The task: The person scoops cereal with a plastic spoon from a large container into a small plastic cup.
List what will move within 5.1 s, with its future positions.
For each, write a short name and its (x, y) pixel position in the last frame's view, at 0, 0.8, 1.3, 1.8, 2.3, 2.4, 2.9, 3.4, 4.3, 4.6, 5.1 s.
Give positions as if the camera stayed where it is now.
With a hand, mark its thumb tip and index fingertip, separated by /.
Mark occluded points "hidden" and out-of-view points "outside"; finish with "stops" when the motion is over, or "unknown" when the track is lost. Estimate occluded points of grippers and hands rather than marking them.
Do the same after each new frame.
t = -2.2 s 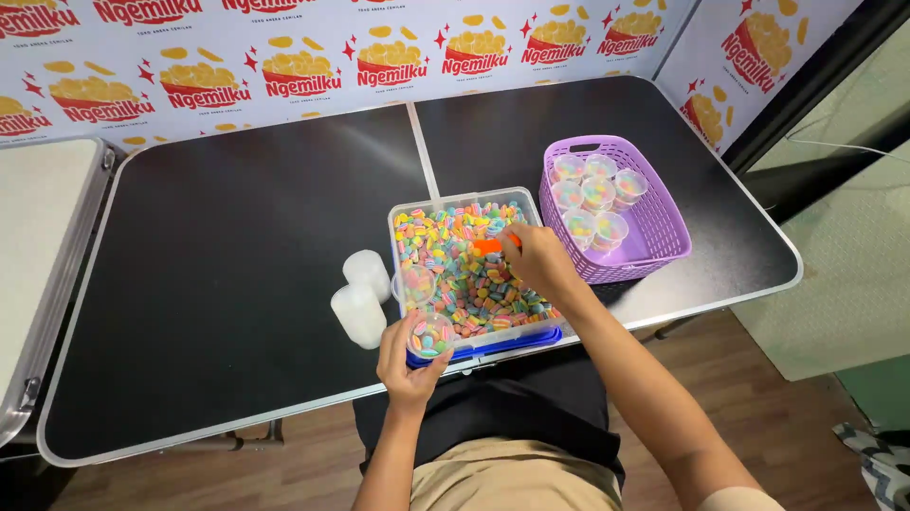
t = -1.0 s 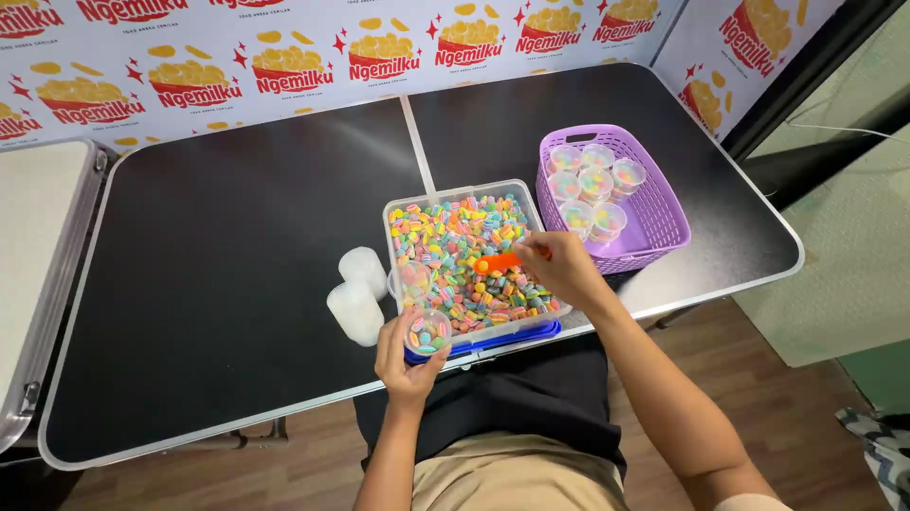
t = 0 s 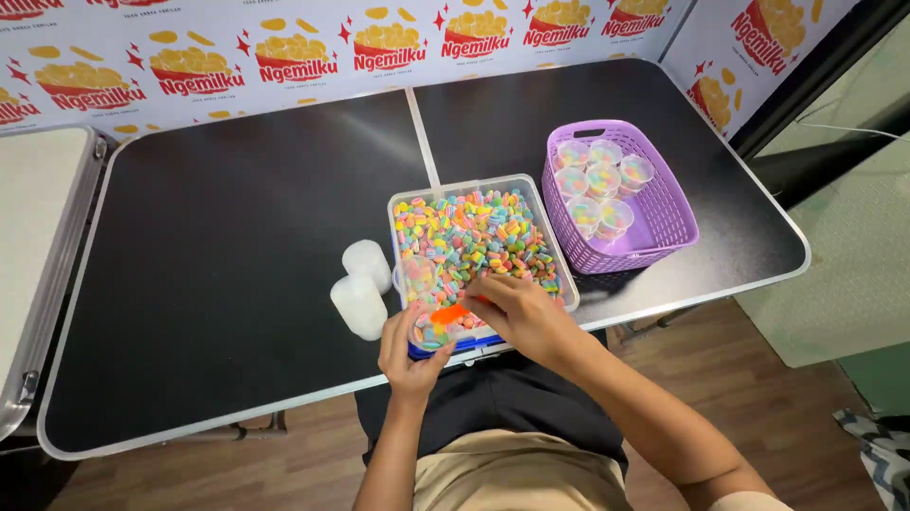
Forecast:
orange plastic spoon: (458, 309) (448, 313) (439, 309) (440, 324) (479, 289) (465, 304) (447, 316) (448, 317) (511, 219) (517, 208) (525, 205)
right hand: (468, 302)/(462, 299) (466, 305)/(461, 306) (462, 309)/(453, 312) (460, 313)/(454, 320) (492, 283)/(486, 279) (477, 296)/(472, 292) (458, 311)/(459, 304) (461, 309)/(461, 309) (516, 211)/(514, 213) (526, 196)/(523, 202) (535, 192)/(530, 204)

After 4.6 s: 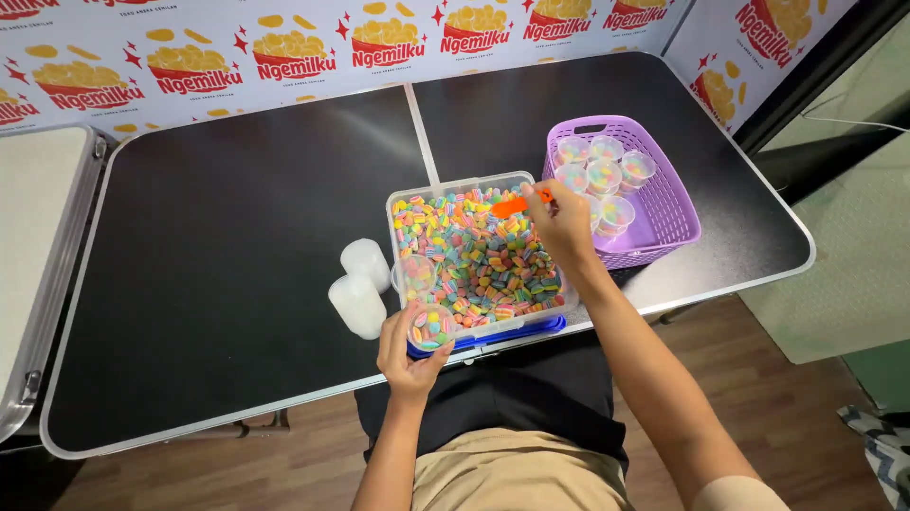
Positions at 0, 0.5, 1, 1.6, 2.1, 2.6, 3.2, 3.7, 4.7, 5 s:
orange plastic spoon: (518, 204) (525, 201) (517, 204) (470, 223) (462, 234) (464, 230) (458, 238) (460, 237) (474, 246) (476, 256)
right hand: (526, 192)/(523, 198) (535, 188)/(530, 200) (524, 196)/(520, 200) (477, 224)/(478, 220) (463, 232)/(462, 230) (463, 216)/(473, 225) (460, 235)/(457, 232) (473, 234)/(466, 232) (480, 230)/(484, 245) (485, 239)/(489, 254)

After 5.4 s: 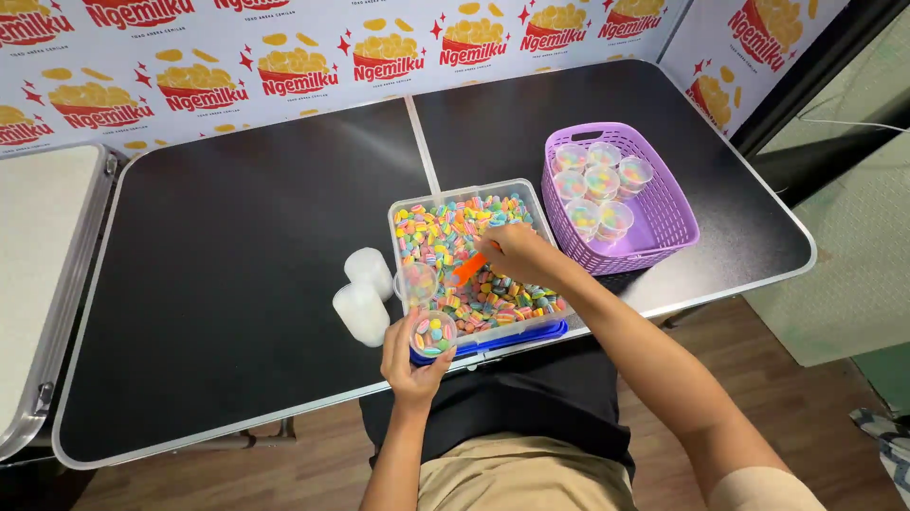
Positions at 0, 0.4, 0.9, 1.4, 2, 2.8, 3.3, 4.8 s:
orange plastic spoon: (475, 263) (479, 263) (450, 305) (445, 317) (441, 319) (442, 325) (438, 335) (550, 309)
right hand: (489, 246)/(496, 264) (494, 243)/(494, 265) (466, 284)/(467, 299) (454, 305)/(452, 306) (440, 313)/(444, 316) (449, 324)/(450, 321) (448, 332)/(446, 331) (546, 300)/(546, 295)

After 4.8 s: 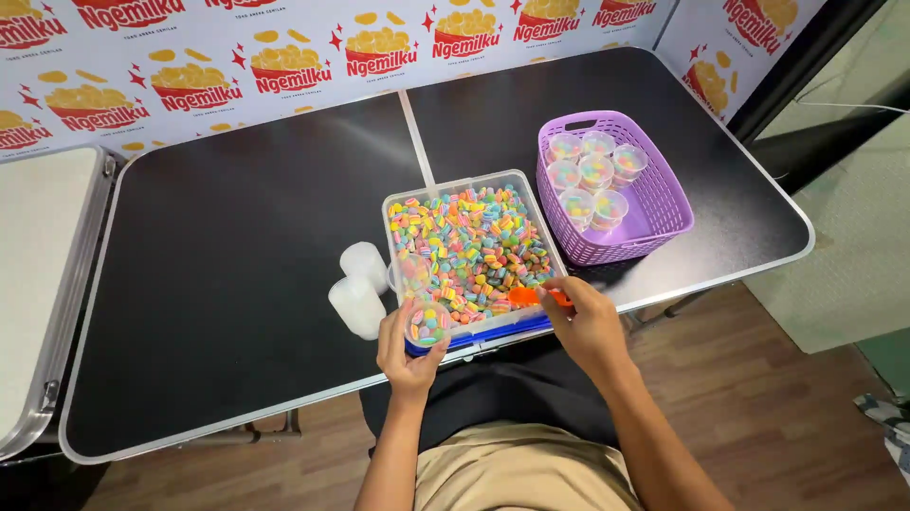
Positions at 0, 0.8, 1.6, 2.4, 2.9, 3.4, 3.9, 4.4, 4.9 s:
small clear plastic cup with hinged lid: (428, 325) (421, 324) (454, 318) (450, 319) (451, 323) (452, 324) (451, 326) (457, 325) (474, 335)
left hand: (448, 335)/(407, 302) (444, 333)/(399, 301) (479, 339)/(430, 295) (478, 342)/(427, 300) (476, 343)/(430, 298) (477, 344)/(431, 301) (479, 345)/(438, 326) (480, 346)/(440, 330) (498, 357)/(458, 335)
right hand: (541, 291)/(541, 285) (594, 279)/(601, 272) (477, 263)/(456, 236) (481, 297)/(456, 298) (467, 314)/(454, 303) (466, 318)/(450, 304) (469, 322)/(449, 301) (468, 318)/(460, 293) (477, 306)/(471, 305)

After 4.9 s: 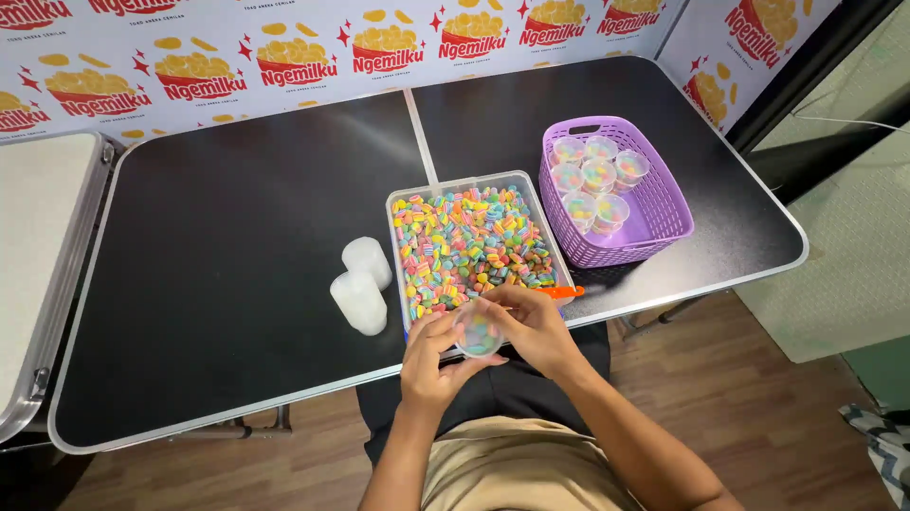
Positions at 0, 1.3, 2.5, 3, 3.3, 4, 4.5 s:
small clear plastic cup with hinged lid: (479, 331) (481, 344) (482, 339) (483, 330) (485, 338) (490, 329) (501, 331)
left hand: (502, 353)/(464, 331) (464, 307)/(462, 340) (460, 311)/(472, 323) (457, 309)/(467, 332) (466, 312)/(478, 318) (500, 335)/(503, 320) (505, 340)/(509, 334)
right hand: (483, 303)/(476, 302) (477, 305)/(474, 312) (480, 308)/(485, 343) (485, 323)/(483, 354) (485, 309)/(481, 341) (504, 297)/(487, 312) (506, 299)/(495, 319)

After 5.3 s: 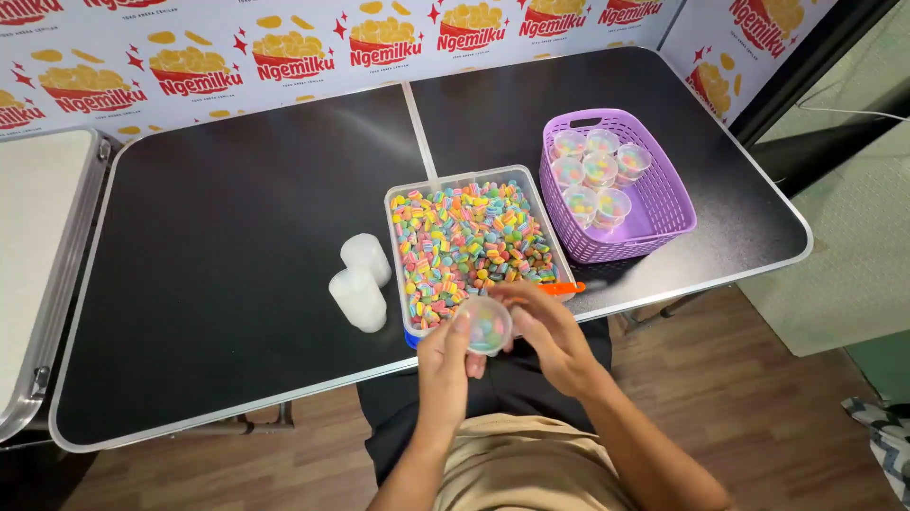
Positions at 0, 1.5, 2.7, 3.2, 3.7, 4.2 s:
small clear plastic cup with hinged lid: (485, 326) (498, 332) (499, 344) stops
left hand: (463, 317)/(473, 361) (476, 347)/(475, 325) (493, 347)/(505, 343) (493, 356)/(492, 337) (488, 367)/(481, 342) (483, 370)/(463, 335)
right hand: (517, 311)/(490, 294) (524, 345)/(517, 315) (521, 360)/(516, 327) (518, 360)/(517, 324) (523, 349)/(520, 317) (514, 351)/(519, 322)

